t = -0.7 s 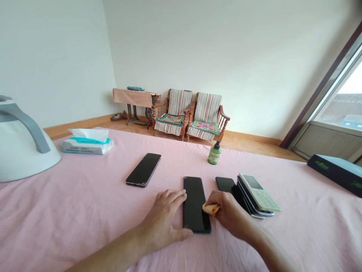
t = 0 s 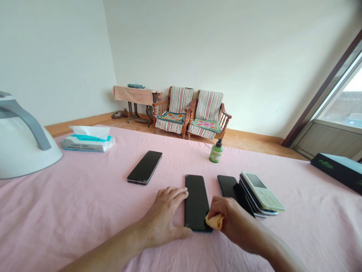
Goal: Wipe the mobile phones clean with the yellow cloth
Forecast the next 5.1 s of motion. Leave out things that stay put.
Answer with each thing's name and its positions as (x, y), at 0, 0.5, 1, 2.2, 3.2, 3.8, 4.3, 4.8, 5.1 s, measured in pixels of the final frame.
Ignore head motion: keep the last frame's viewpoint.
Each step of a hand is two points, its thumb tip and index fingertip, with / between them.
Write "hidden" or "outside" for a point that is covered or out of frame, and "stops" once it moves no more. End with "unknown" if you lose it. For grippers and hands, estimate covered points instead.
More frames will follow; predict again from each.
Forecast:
yellow cloth: (214, 221) (207, 226) (196, 209) (204, 191) (208, 231) (195, 177) (191, 192) (202, 231) (203, 232)
right hand: (220, 220)/(210, 226) (216, 227)/(205, 239) (207, 213)/(194, 217) (209, 193)/(199, 193) (215, 238)/(201, 237) (197, 177)/(192, 179) (197, 194)/(187, 194) (215, 235)/(194, 234) (219, 238)/(196, 235)

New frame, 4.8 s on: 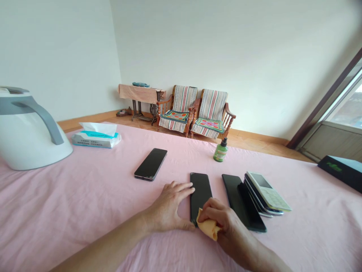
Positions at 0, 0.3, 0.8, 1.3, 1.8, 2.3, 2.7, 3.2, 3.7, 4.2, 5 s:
yellow cloth: (208, 227) (209, 228) (202, 229) (212, 231) (205, 232) (212, 233) (216, 234) (221, 221) (213, 231) (205, 229) (208, 234)
left hand: (197, 232)/(197, 191) (197, 231)/(198, 191) (197, 231)/(199, 191) (190, 229)/(199, 193) (190, 229)/(198, 193) (190, 228)/(200, 193) (190, 228)/(199, 193) (201, 236)/(202, 198) (194, 231)/(197, 200) (191, 229)/(198, 201) (182, 224)/(197, 198)
right hand: (221, 232)/(201, 229) (225, 235)/(202, 231) (221, 234)/(198, 233) (225, 237)/(202, 235) (224, 238)/(200, 235) (226, 238)/(204, 238) (228, 238)/(208, 239) (223, 222)/(211, 223) (222, 232)/(206, 236) (209, 226)/(193, 224) (221, 233)/(203, 236)

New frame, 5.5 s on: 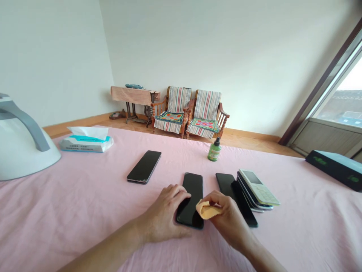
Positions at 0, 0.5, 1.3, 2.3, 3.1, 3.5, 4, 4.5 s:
yellow cloth: (208, 211) (215, 202) (214, 186) (212, 191) (213, 189) (208, 195) (202, 198) (220, 186)
smartphone with blue back: (191, 199) (191, 198) (186, 194) (188, 195) (186, 191) (187, 192) (187, 192) (188, 189)
left hand: (192, 239)/(194, 200) (187, 229)/(194, 200) (181, 206)/(176, 216) (180, 206)/(181, 210) (176, 199)/(182, 195) (177, 200)/(182, 198) (178, 200)/(183, 198) (176, 193)/(178, 194)
right hand: (207, 211)/(200, 209) (204, 198)/(203, 198) (208, 187)/(205, 184) (218, 197)/(207, 187) (217, 194)/(209, 183) (215, 201)/(202, 189) (210, 203)/(197, 195) (223, 193)/(214, 183)

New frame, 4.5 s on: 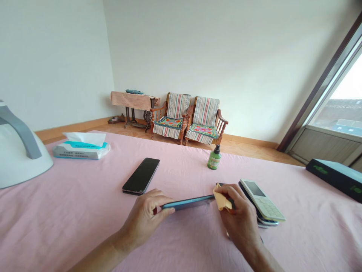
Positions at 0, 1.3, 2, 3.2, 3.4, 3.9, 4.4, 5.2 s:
yellow cloth: (222, 199) (209, 220) (209, 210) (209, 207) (202, 209) (212, 207) (209, 208) (200, 210)
left hand: (175, 207)/(177, 208) (175, 212)/(175, 212) (169, 201)/(175, 199) (171, 200)/(176, 200) (171, 201)/(177, 200) (171, 200)/(177, 200) (171, 201)/(176, 203) (170, 202)/(176, 203)
right hand: (225, 207)/(215, 196) (214, 214)/(203, 217) (214, 206)/(202, 202) (213, 204)/(202, 200) (211, 206)/(198, 202) (216, 207)/(205, 201) (215, 206)/(203, 200) (206, 209)/(192, 205)

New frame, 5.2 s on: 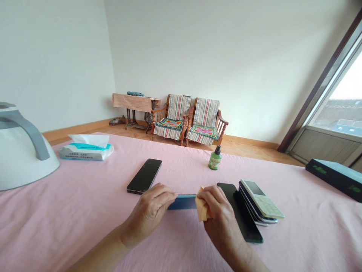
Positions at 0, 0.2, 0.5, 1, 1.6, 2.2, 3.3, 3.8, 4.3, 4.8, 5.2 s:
yellow cloth: (202, 208) (199, 208) (202, 210) (203, 211) (200, 211) (203, 210) (210, 206) (162, 211) (217, 204) (224, 219) (223, 221)
left hand: (174, 200)/(179, 201) (175, 200)/(179, 202) (176, 202)/(182, 202) (176, 202)/(182, 203) (176, 202)/(182, 203) (175, 199)/(177, 199) (173, 198)/(172, 198) (169, 198)/(170, 202) (172, 197)/(172, 199) (173, 195)/(172, 196) (169, 192)/(170, 191)
right hand: (208, 207)/(195, 203) (208, 206)/(195, 203) (209, 209)/(197, 205) (208, 208)/(197, 206) (209, 210)/(195, 205) (209, 209)/(197, 204) (217, 208)/(205, 203) (174, 205)/(159, 203) (224, 206)/(212, 195) (221, 201)/(219, 204) (219, 206)/(221, 211)

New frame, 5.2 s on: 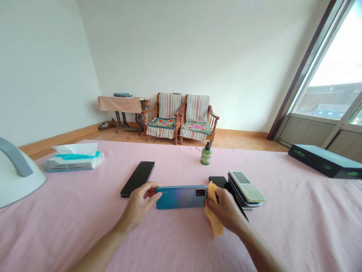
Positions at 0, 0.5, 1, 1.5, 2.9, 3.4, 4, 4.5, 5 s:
yellow cloth: (213, 212) (201, 216) (198, 216) (198, 204) (199, 206) (200, 186) (186, 208) (199, 185) (176, 221)
smartphone with blue back: (181, 197) (182, 213) (170, 205) (171, 200) (177, 201) (181, 209) (180, 206) (180, 205) (180, 200)
left hand: (162, 192)/(163, 191) (174, 214)/(181, 202) (166, 210)/(171, 205) (165, 207)/(170, 202) (168, 222)/(178, 211) (169, 228)/(180, 220) (170, 224)/(178, 225) (171, 220)/(177, 223) (173, 222)/(176, 225)
right hand: (210, 199)/(212, 203) (205, 218)/(196, 222) (208, 222)/(191, 200) (199, 206)/(189, 195) (193, 190)/(195, 192) (202, 188)/(192, 182) (195, 213)/(180, 200) (206, 190)/(194, 178) (185, 224)/(169, 212)

